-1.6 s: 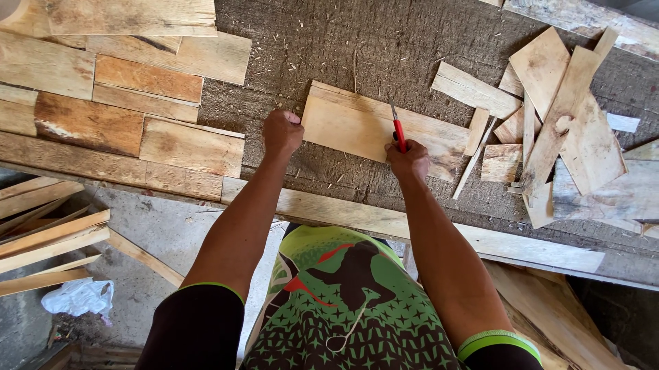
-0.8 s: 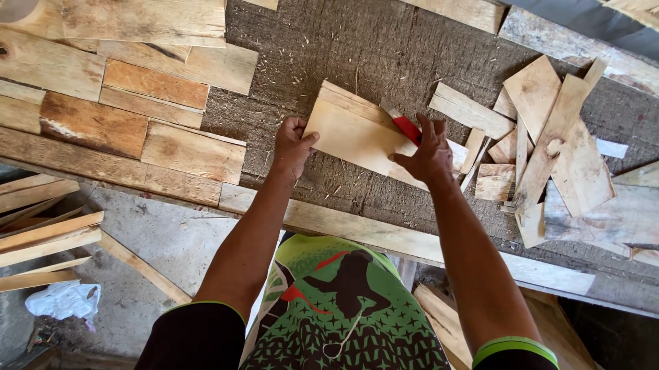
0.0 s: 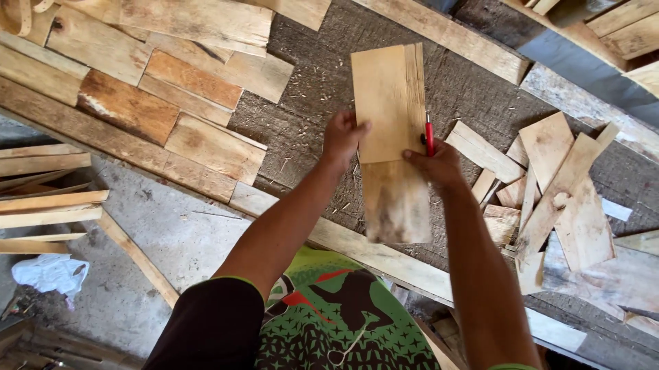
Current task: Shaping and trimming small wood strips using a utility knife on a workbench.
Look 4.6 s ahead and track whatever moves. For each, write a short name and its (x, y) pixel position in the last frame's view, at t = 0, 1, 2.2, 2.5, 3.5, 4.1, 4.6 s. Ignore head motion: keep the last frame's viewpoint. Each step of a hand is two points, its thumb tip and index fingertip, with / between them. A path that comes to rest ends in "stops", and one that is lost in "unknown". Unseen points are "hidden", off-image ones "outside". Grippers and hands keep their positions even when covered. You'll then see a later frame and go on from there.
red utility knife: (428, 134) (407, 138) (403, 140) (402, 140) (403, 139) (402, 140) (421, 128)
short pale rectangular wood piece: (382, 105) (394, 105) (394, 99) stops
long stained wood plank: (395, 164) (387, 155) (388, 149) stops
left hand: (370, 124)/(361, 116) (365, 135)/(359, 130) (364, 103)/(366, 97) (364, 103)/(366, 93) (361, 98)/(367, 73) (379, 103)/(378, 96) (371, 131)/(395, 100)
right hand: (403, 156)/(409, 145) (391, 153)/(402, 155) (389, 152)/(403, 152) (387, 153)/(402, 153) (387, 153)/(402, 154) (387, 154)/(403, 155) (420, 137)/(422, 127)

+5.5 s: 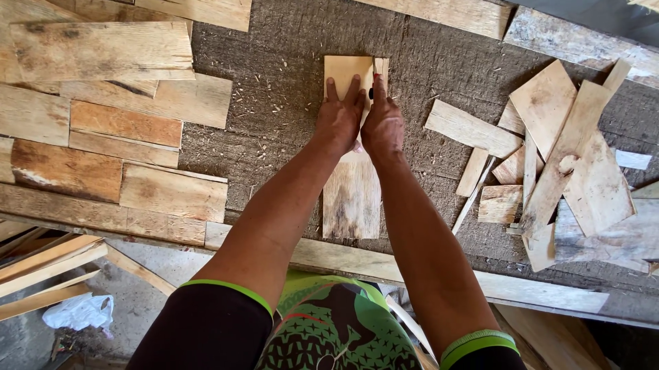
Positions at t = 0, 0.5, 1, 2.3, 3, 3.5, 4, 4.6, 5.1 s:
red utility knife: (376, 82) (375, 85) (376, 93) (375, 136) (373, 165) (374, 176) (385, 98) (379, 76) (376, 90)
left hand: (346, 147)/(363, 87) (343, 142)/(363, 83) (351, 142)/(363, 80) (357, 144)/(368, 81) (361, 154)/(364, 80) (354, 147)/(366, 81) (352, 144)/(364, 82) (354, 144)/(365, 80) (352, 139)/(363, 79)
right hand: (375, 108)/(381, 74) (382, 114)/(382, 80) (383, 121)/(383, 88) (385, 170)/(382, 132) (381, 203)/(378, 160) (380, 211)/(377, 172) (390, 122)/(386, 96) (387, 101)/(386, 70) (384, 116)/(380, 87)

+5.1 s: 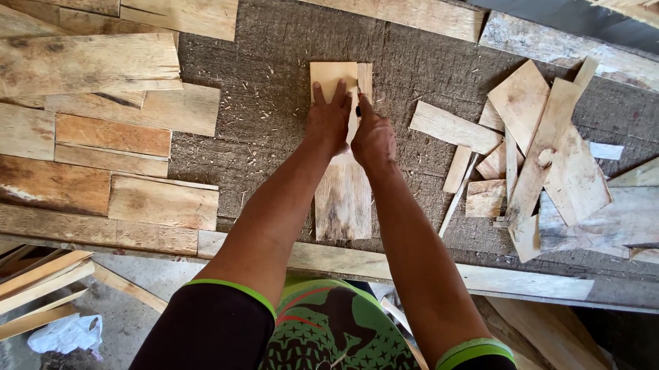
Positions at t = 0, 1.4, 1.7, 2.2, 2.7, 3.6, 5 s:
red utility knife: (359, 101) (360, 174) (360, 180) (390, 178) (404, 175) (397, 182) (386, 93)
short pale rectangular wood piece: (335, 108) (335, 108) (335, 108) (335, 108) (335, 108) (349, 113) (348, 83)
long stained wood plank: (344, 160) (344, 160) (344, 160) (344, 160) (357, 165) (358, 164) (355, 117)
left hand: (340, 148)/(347, 91) (349, 159)/(347, 90) (344, 153)/(349, 89) (347, 151)/(348, 87) (345, 150)/(317, 119) (340, 147)/(321, 140) (333, 206)/(344, 190)
right hand: (369, 124)/(364, 98) (369, 208)/(365, 168) (369, 213)/(365, 171) (381, 199)/(375, 182) (353, 202)/(393, 173) (353, 200)/(386, 170) (339, 135)/(381, 100)

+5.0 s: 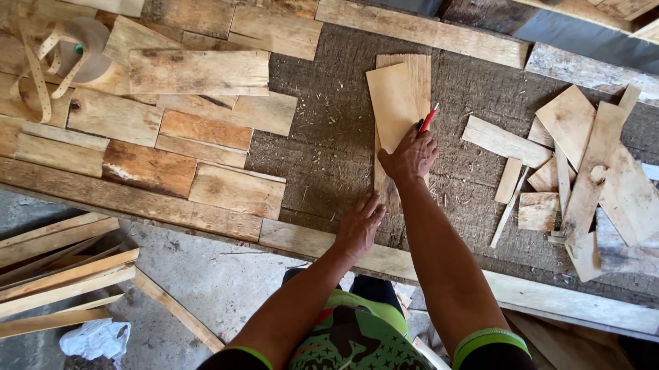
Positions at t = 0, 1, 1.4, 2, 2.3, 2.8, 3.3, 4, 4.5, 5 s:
red utility knife: (427, 120) (436, 209) (434, 202) (433, 200) (433, 199) (431, 197) stops
short pale rectangular wood piece: (396, 108) (405, 191) (404, 187) (402, 185) stops
long stained wood plank: (399, 139) (414, 143) (410, 139) stops
left hand: (374, 220)/(385, 205) (385, 200)/(378, 183) (376, 194)/(374, 182) (378, 193)/(375, 180) (372, 190)/(370, 179) (375, 190)/(370, 183) (371, 186)/(370, 178) (366, 179)/(366, 170) (374, 163)/(372, 155) (372, 168)/(377, 166)
right hand: (383, 155)/(422, 127) (391, 239)/(427, 210) (397, 232)/(423, 203) (396, 230)/(421, 200) stops

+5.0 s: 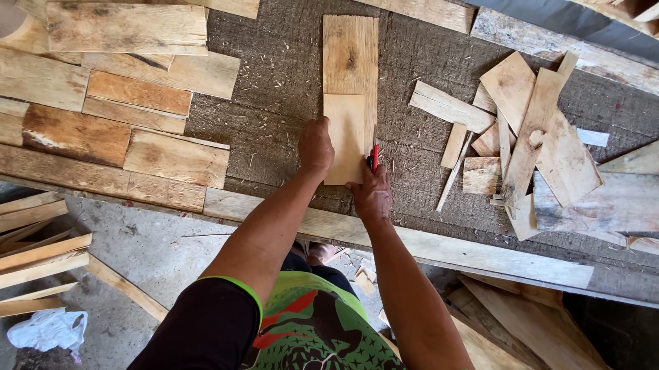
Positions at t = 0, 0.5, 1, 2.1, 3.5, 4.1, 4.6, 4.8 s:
red utility knife: (375, 157) (376, 159) (376, 160) (367, 127) (367, 137) (368, 150) (369, 166) (369, 171)
left hand: (321, 127)/(326, 125) (315, 137)/(320, 133) (337, 131)/(330, 139) (350, 185)/(354, 127) (348, 176)/(355, 125) (340, 160)/(358, 124) (351, 170)/(357, 124) (353, 175)/(356, 123)
right hand: (347, 187)/(365, 156) (347, 189)/(366, 157) (348, 189)/(366, 158) (373, 157)/(376, 120) (378, 163)/(372, 131) (377, 179)/(373, 144) (379, 196)/(374, 160) (380, 201)/(373, 167)

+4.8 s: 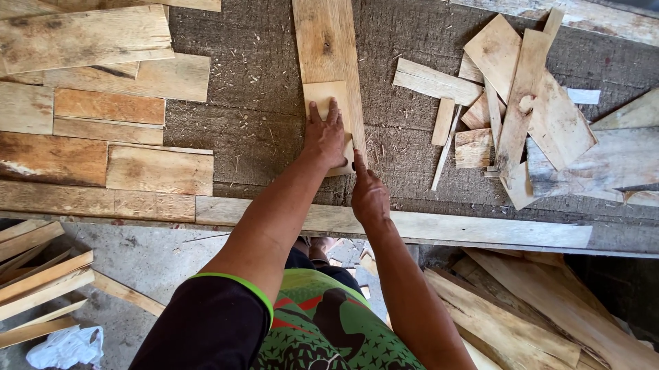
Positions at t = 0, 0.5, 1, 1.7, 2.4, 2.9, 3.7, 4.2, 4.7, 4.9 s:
red utility knife: (355, 156) (357, 173) (359, 188) (364, 144) (351, 105) (350, 113) (360, 185) (392, 190) (411, 145) (441, 145)
long narrow wood strip: hidden hidden hidden hidden hidden hidden (359, 93) (359, 93) (363, 91) (375, 91)
left hand: (339, 162)/(337, 109) (342, 168)/(338, 108) (348, 172)/(338, 109) (345, 166)/(338, 110) (344, 164)/(338, 109) (343, 166)/(338, 109) (346, 172)/(339, 113) stops
right hand: (369, 186)/(359, 152) (371, 203)/(360, 167) (374, 219)/(362, 182) (370, 164)/(368, 139) (363, 133)/(357, 97) (361, 137)/(354, 107) (372, 213)/(362, 177) (391, 221)/(383, 190) (380, 168)/(395, 158) (402, 161)/(423, 154)

